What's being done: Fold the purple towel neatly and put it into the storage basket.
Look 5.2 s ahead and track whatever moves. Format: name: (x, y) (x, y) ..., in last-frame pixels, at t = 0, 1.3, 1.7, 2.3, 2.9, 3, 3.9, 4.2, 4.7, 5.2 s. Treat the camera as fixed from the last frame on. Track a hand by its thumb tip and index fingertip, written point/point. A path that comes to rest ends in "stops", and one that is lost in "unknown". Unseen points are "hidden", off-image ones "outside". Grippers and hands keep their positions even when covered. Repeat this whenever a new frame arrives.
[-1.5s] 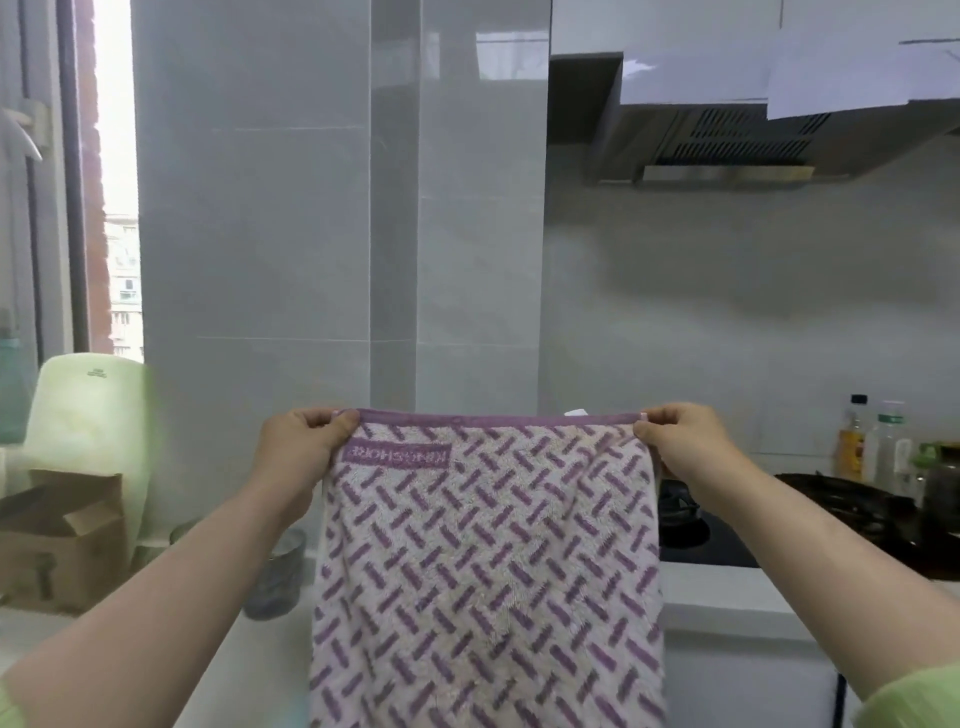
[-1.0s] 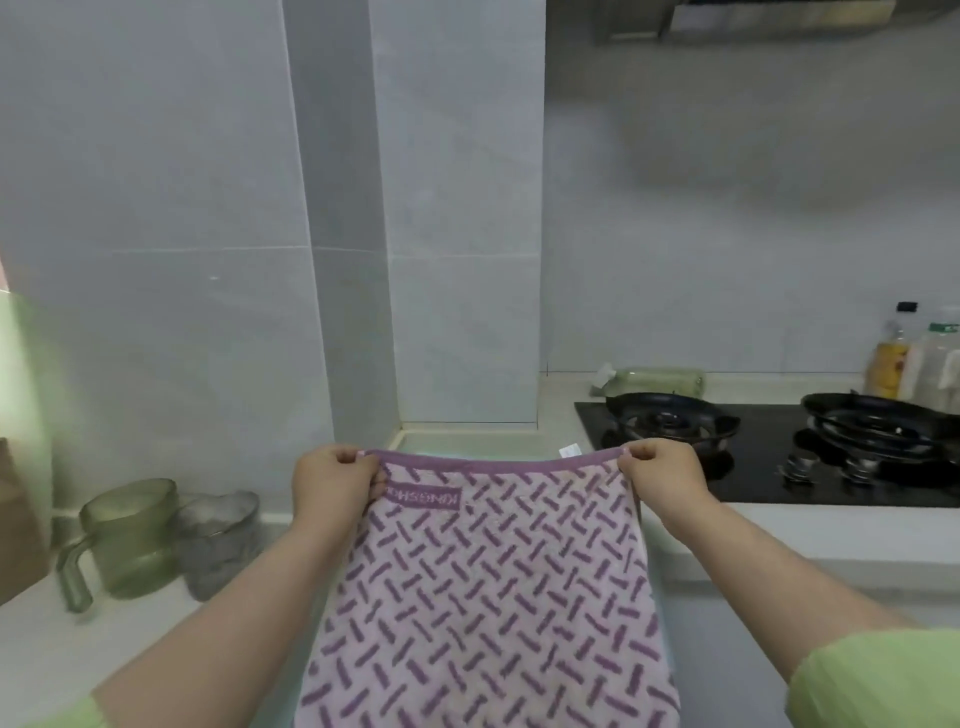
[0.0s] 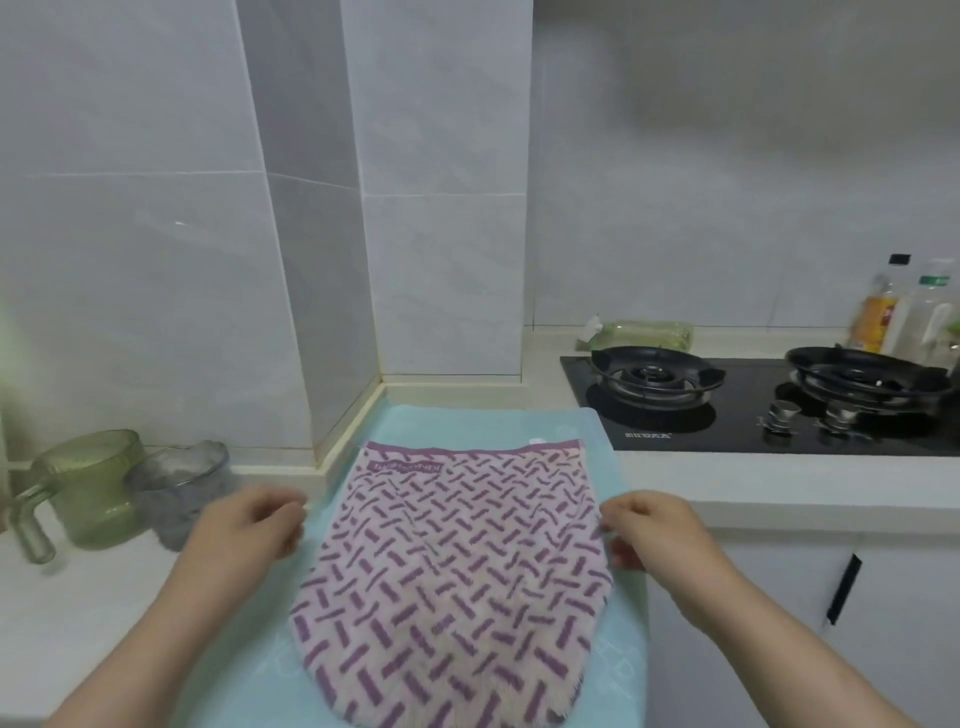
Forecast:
purple and white patterned towel: (462, 570) (458, 577) (457, 584) (464, 580) (468, 598) (466, 598) (457, 611) (449, 698) (458, 659) (468, 599)
left hand: (295, 514)/(312, 511) (273, 628)/(297, 611) (303, 684)/(321, 589) (252, 625)/(263, 588) (229, 709)/(230, 679) outside/(248, 702) (175, 691)/(178, 696) outside (225, 561)/(245, 560) (306, 497)/(310, 523)
right hand: (614, 520)/(608, 536) (624, 598)/(593, 580) (579, 637)/(561, 628) (664, 598)/(630, 608) (684, 709)/(687, 714) (693, 708)/(694, 680) (728, 691)/(707, 685) outside (699, 574)/(677, 578) (623, 507)/(633, 525)

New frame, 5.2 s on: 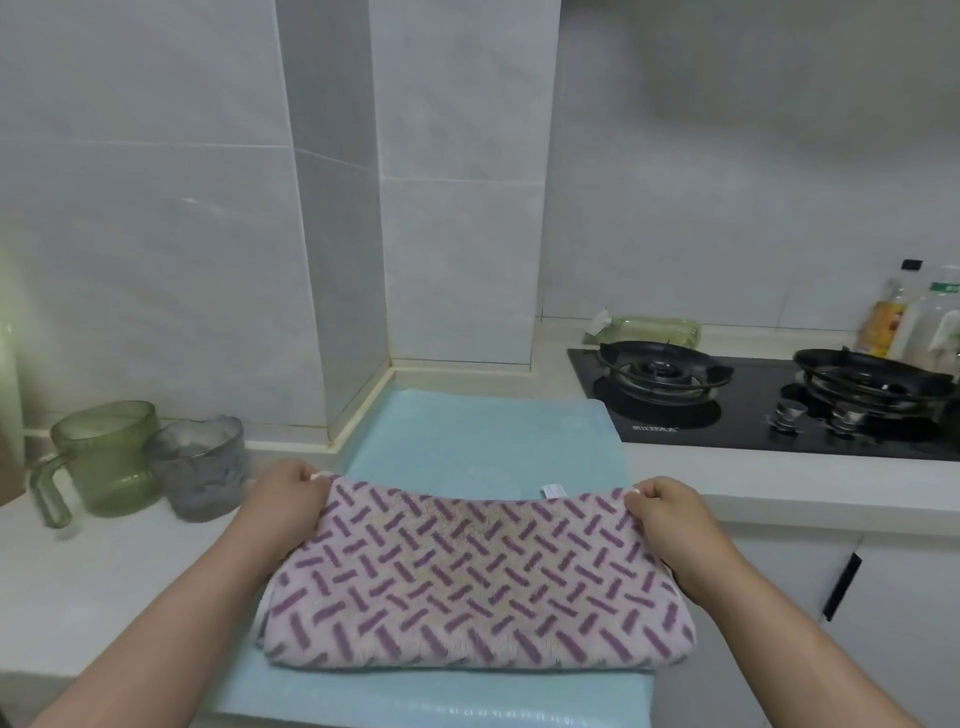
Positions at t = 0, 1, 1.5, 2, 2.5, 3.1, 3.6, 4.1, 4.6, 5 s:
purple and white patterned towel: (477, 579) (472, 579) (457, 572) (462, 565) (463, 569) (470, 568) (518, 561) (489, 569) (410, 576) (394, 577)
left hand: (320, 473)/(323, 499) (360, 498)/(355, 509) (325, 485)/(318, 511) (413, 533)/(415, 484) (429, 593)/(409, 513) (454, 591)/(430, 507) (558, 598)/(516, 503) (358, 508)/(355, 487) (293, 503)/(312, 518) (316, 578)/(334, 520)
right hand: (633, 496)/(642, 514) (586, 494)/(591, 515) (564, 468)/(573, 493) (595, 505)/(606, 509) (543, 554)/(564, 528) (601, 526)/(591, 533) (650, 493)/(632, 497) (563, 437)/(555, 442) (386, 502)/(391, 503) (427, 538)/(419, 506)

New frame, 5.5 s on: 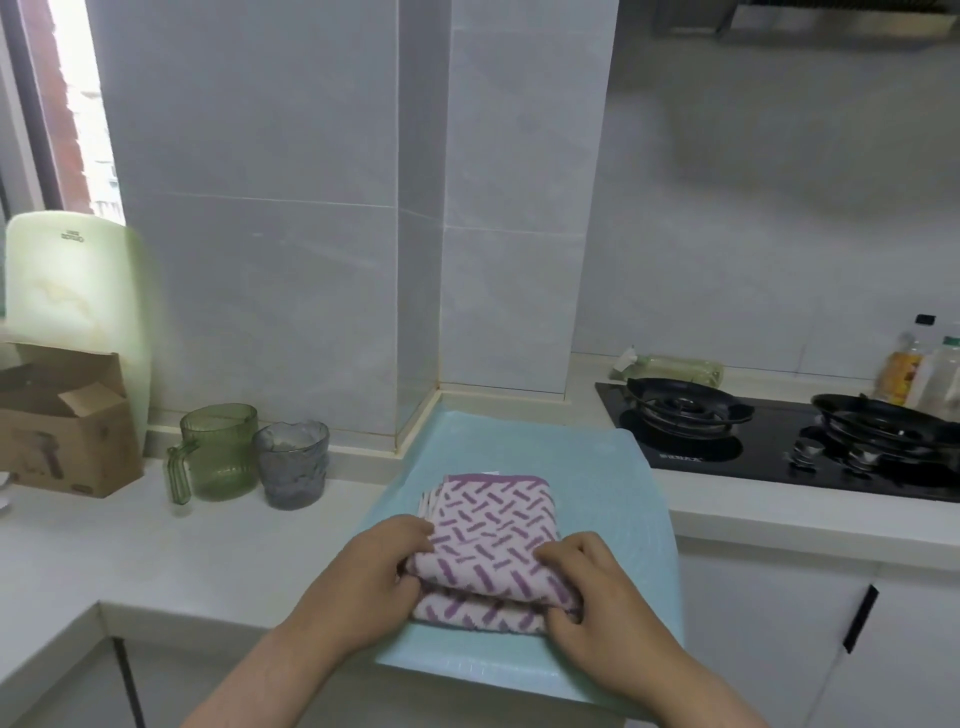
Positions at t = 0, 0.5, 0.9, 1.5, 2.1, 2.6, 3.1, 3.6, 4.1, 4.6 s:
purple and white patterned towel: (489, 551) (488, 552) (487, 554) (495, 563) (489, 558) (505, 536) (541, 528) (501, 557) (500, 539) (504, 546)
left hand: (415, 570)/(437, 551) (407, 553)/(430, 552) (485, 536)/(483, 491) (474, 519)/(465, 483) (456, 520)/(448, 482) (460, 513)/(462, 489) (491, 508)/(501, 476) (463, 542)/(465, 530) (456, 525)/(460, 501) (449, 504)/(459, 509)
right hand: (537, 601)/(523, 548) (546, 565)/(522, 552) (505, 564)/(516, 507) (508, 521)/(511, 488) (529, 517)/(539, 541) (527, 500)/(537, 477) (573, 479)/(546, 446) (565, 514)/(578, 530) (542, 519)/(534, 502) (558, 493)/(543, 508)

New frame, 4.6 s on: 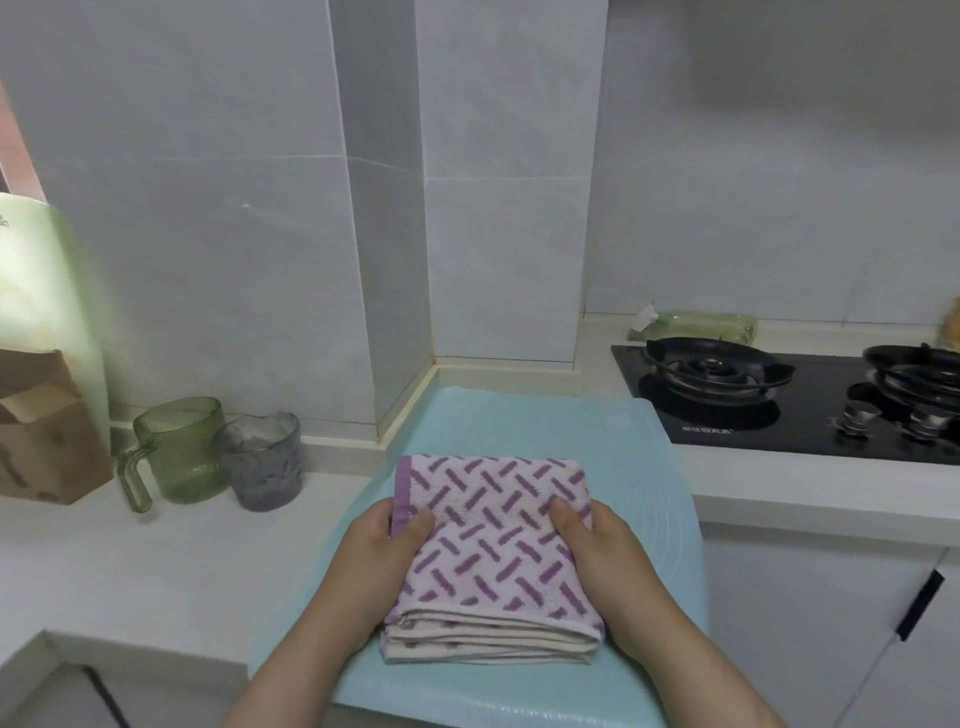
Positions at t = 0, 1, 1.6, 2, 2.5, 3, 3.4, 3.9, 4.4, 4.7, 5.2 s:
purple and white patterned towel: (492, 555) (528, 413) (899, 265) outside outside outside outside outside outside outside outside
left hand: (428, 509)/(442, 513) (469, 394)/(469, 399) (782, 249)/(790, 251) outside outside outside outside outside outside outside outside
right hand: (556, 492)/(539, 508) (603, 374)/(584, 386) outside outside outside outside outside outside outside outside outside

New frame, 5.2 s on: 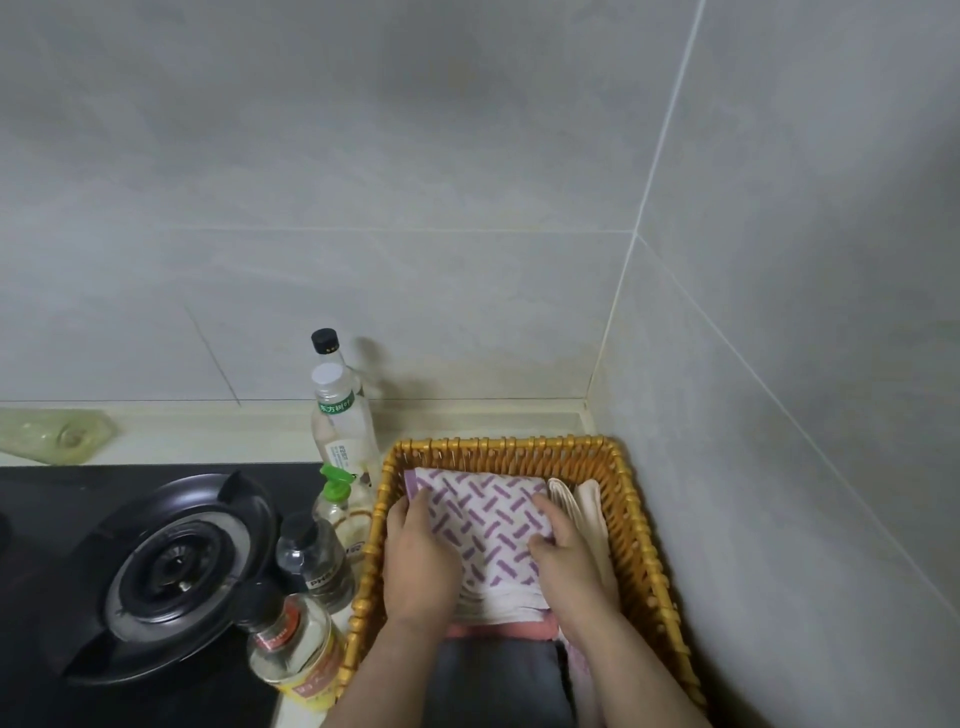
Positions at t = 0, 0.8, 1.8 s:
left hand: (424, 541)/(421, 484) (447, 546)/(460, 466) (450, 529)/(422, 483)
right hand: (535, 538)/(530, 491) (489, 544)/(511, 475) (526, 505)/(529, 480)

